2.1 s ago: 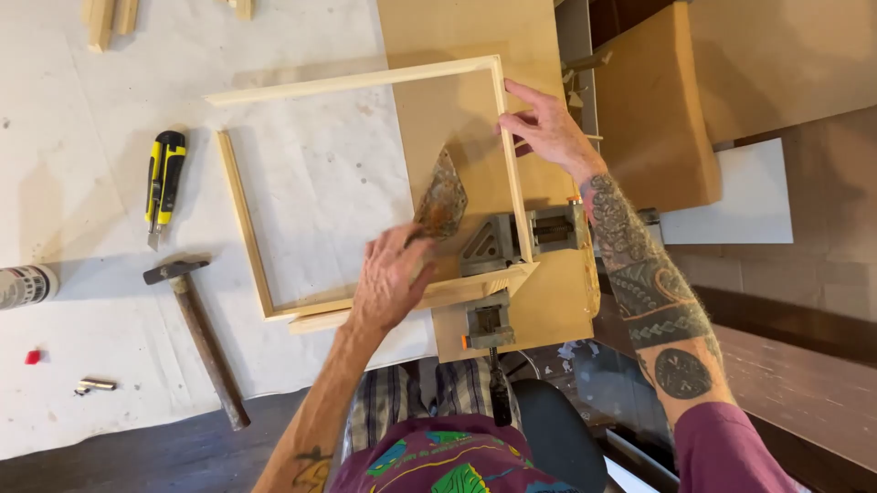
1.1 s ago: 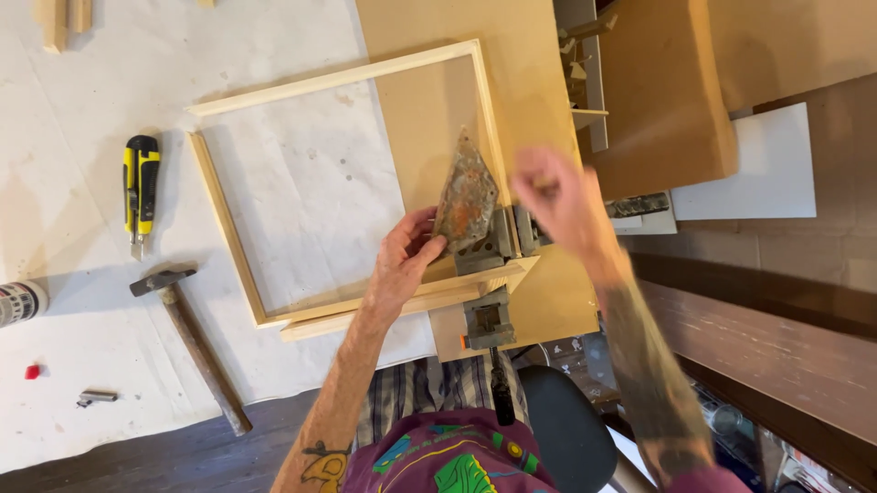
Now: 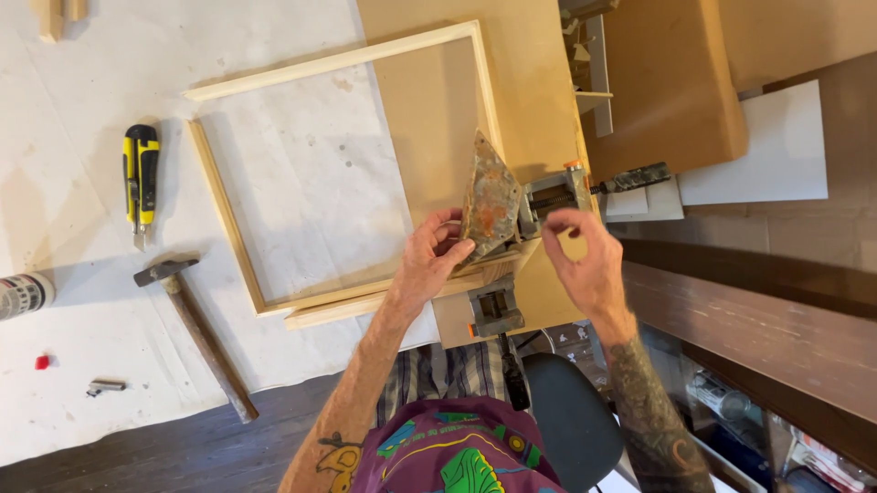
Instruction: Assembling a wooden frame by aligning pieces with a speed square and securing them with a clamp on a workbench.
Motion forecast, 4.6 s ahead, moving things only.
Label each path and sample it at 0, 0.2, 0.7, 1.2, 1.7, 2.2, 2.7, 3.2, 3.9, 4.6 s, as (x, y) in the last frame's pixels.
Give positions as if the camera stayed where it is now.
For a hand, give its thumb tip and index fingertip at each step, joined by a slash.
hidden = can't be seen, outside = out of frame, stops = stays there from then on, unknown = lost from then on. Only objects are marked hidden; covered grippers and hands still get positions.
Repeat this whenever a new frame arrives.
rusty triangular metal square: (489, 203) (483, 214) (481, 227) stops
left hand: (473, 243)/(467, 213) (465, 250)/(460, 220) (445, 258)/(452, 228) (468, 255)/(459, 231) (469, 253)/(462, 223) (469, 246)/(459, 216) (480, 262)/(456, 231) (482, 264)/(457, 237) (478, 266)/(454, 241) (474, 265)/(457, 245)
right hand: (544, 231)/(547, 222) (548, 200)/(554, 188) (529, 176)/(530, 156) (504, 157)/(514, 124) (506, 161)/(511, 117) (509, 165)/(512, 129) (520, 261)/(519, 258) (516, 261)/(520, 256) (514, 237)/(516, 173) (548, 348)/(519, 363)

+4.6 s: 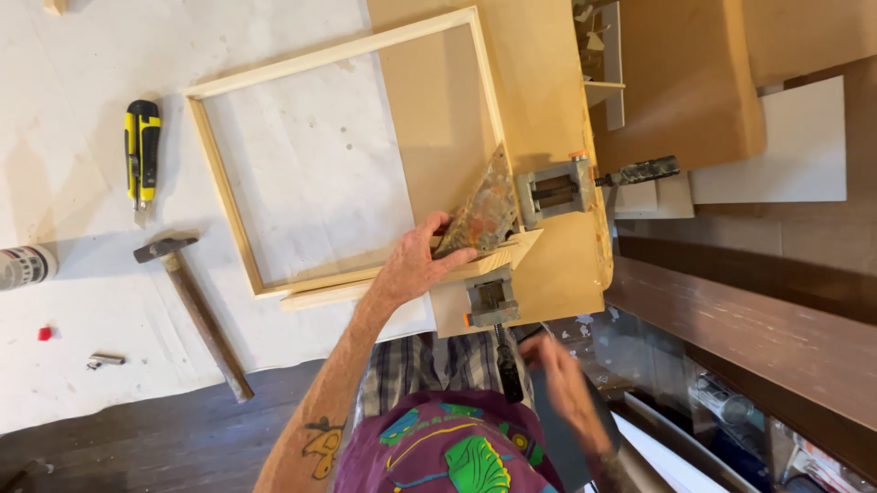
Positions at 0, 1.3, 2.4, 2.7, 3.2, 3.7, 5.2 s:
loose wooden strip: (397, 281) (397, 281) (397, 281) (398, 283) (403, 283) (404, 284) (434, 274)
left hand: (474, 252)/(457, 231) (471, 250)/(453, 233) (475, 267)/(456, 206) (429, 292)/(428, 272) (435, 285)/(440, 275) (372, 288)/(381, 275) (490, 267)/(499, 263)
right hand: (546, 339)/(517, 353) (496, 373)/(513, 372) (500, 368)/(505, 358) (504, 379)/(512, 359) (501, 389)/(514, 364) (479, 284)/(472, 270) (524, 265)/(517, 271)

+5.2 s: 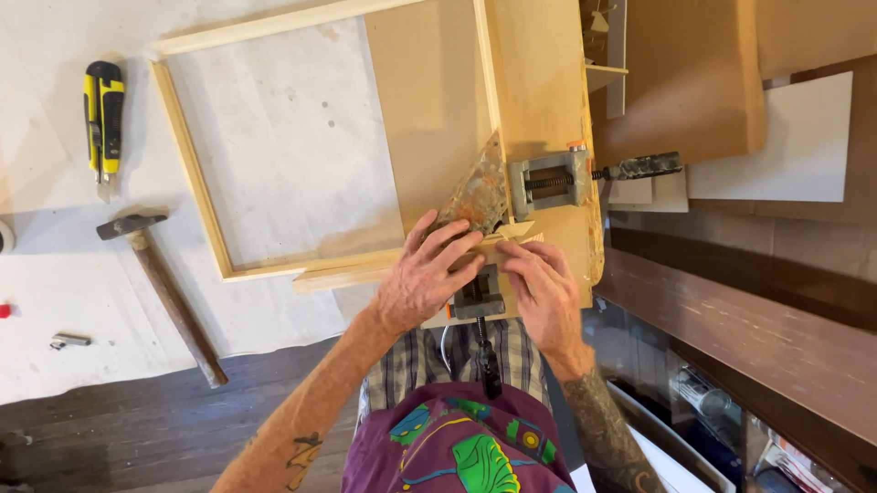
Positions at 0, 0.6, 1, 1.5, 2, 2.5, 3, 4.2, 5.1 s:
left hand: (471, 263)/(480, 258) (464, 268)/(476, 262) (463, 265)/(474, 258) (460, 265)/(473, 258) (464, 263)/(474, 257) (462, 263)/(473, 256) (486, 259)/(488, 249) (495, 259)/(504, 230) (497, 256)/(510, 225)
right hand: (506, 262)/(499, 268) (493, 365)/(481, 374) (484, 372)/(480, 365) (492, 363)/(464, 361) (492, 362)/(469, 367) (451, 347)/(472, 373) (511, 370)/(506, 352) (484, 26)/outside (494, 40)/outside

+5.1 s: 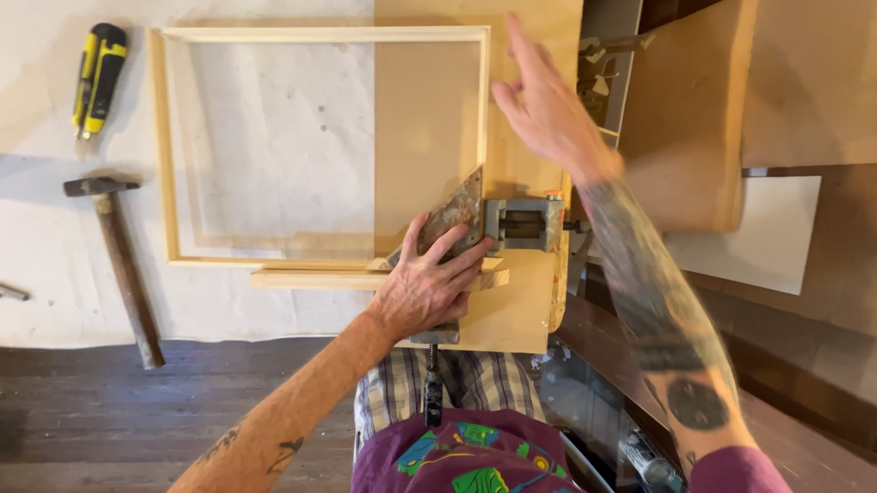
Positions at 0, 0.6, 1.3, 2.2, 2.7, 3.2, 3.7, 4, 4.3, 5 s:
rusty triangular metal square: (456, 215) (462, 211) (456, 212) (456, 216) (453, 215) (449, 215) (454, 215) (458, 213) (463, 209) (453, 238)
left hand: (461, 286)/(478, 258) (465, 284)/(482, 256) (468, 285)/(472, 262) (464, 285)/(478, 257) (470, 299)/(475, 265) (465, 290)/(470, 254) (468, 288)/(472, 261) (464, 286)/(473, 261) (457, 286)/(475, 258) (429, 268)/(457, 225)
right hand: (494, 80)/(509, 14) (616, 236)/(610, 219) (614, 200)/(605, 245) (578, 225)/(612, 233) (557, 351)/(533, 360) (436, 369)/(414, 392) (425, 345)/(494, 323) (430, 305)/(487, 286) (427, 300)/(484, 286) (431, 301)/(464, 288)

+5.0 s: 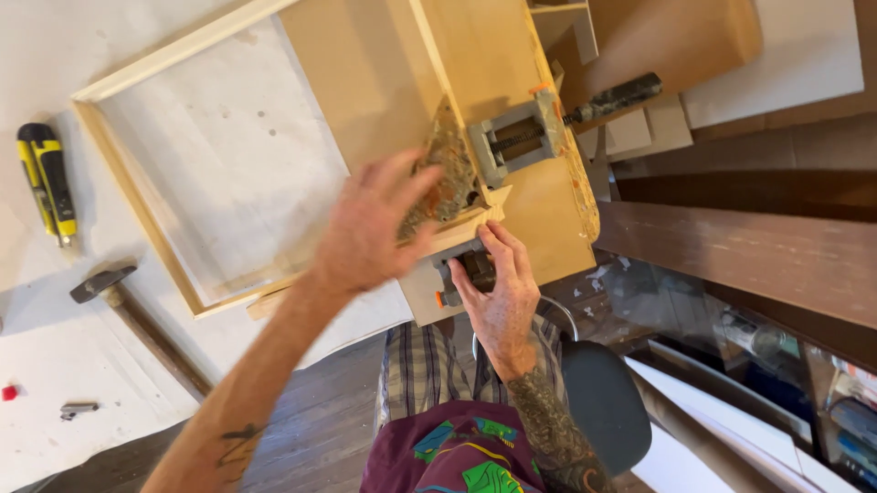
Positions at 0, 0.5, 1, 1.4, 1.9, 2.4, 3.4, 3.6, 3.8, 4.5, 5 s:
rusty triangular metal square: (444, 175) (444, 175) (444, 175) (444, 175) (444, 175) (451, 155) (449, 146) (452, 144) (447, 142) (443, 143) (458, 136)
rectangular wooden frame: (281, 141) (284, 143) (286, 143) (286, 143) (289, 141) (300, 130) stops
loose wooden strip: (375, 262) (373, 268) (374, 266) (373, 266) (374, 264) (372, 263) (386, 262) (461, 232) (461, 231) (459, 230) (467, 226)
left hand: (435, 225)/(443, 167) (370, 258)/(378, 243) (373, 255)/(384, 241) (361, 259)/(374, 244) (368, 254)/(380, 239) (464, 240)/(482, 210) (449, 237)/(466, 218) (447, 231)/(485, 210) (441, 233)/(480, 212) (438, 229)/(480, 212) (446, 223)/(482, 210)
right hand: (453, 259)/(480, 231) (454, 259)/(475, 233) (454, 259)/(474, 234) (454, 259)/(474, 235) (454, 258)/(474, 233) (453, 255)/(475, 234) (460, 258)/(487, 230) (504, 317)/(520, 285) (487, 364)/(500, 343) (495, 354)/(479, 344) (459, 343)/(483, 362)

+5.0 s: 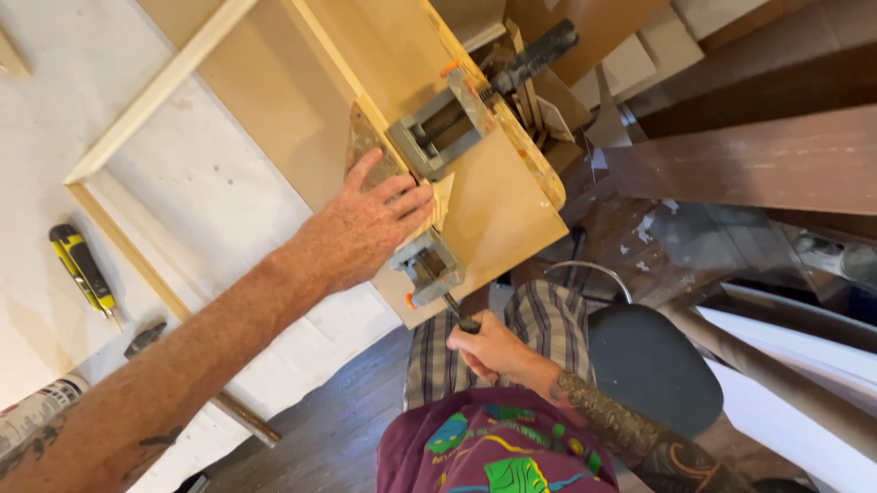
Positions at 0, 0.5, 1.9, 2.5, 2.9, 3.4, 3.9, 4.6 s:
rusty triangular metal square: (367, 148) (364, 149) (359, 152) (364, 211) stops
loose wooden strip: (422, 227) (420, 222) (422, 218) (322, 300) (322, 300) (322, 300) (322, 300) (330, 317)
gray corner clamp with black handles: (421, 193) (420, 192) (409, 213) (409, 213) (409, 213) (409, 213) (409, 213) (416, 223)
left hand: (387, 233)/(421, 211) (395, 229)/(415, 207) (396, 247)/(419, 201) (390, 338)/(390, 315) (326, 396)/(328, 389) (408, 349)/(380, 325) (348, 275)/(343, 273) (320, 283)/(327, 278)
right hand: (447, 342)/(471, 358) (438, 330)/(465, 348) (476, 242)/(463, 212) (610, 192)/(548, 213) (624, 232)/(628, 218) (564, 218)/(569, 175) (538, 164)/(525, 137) (479, 165)/(417, 121)

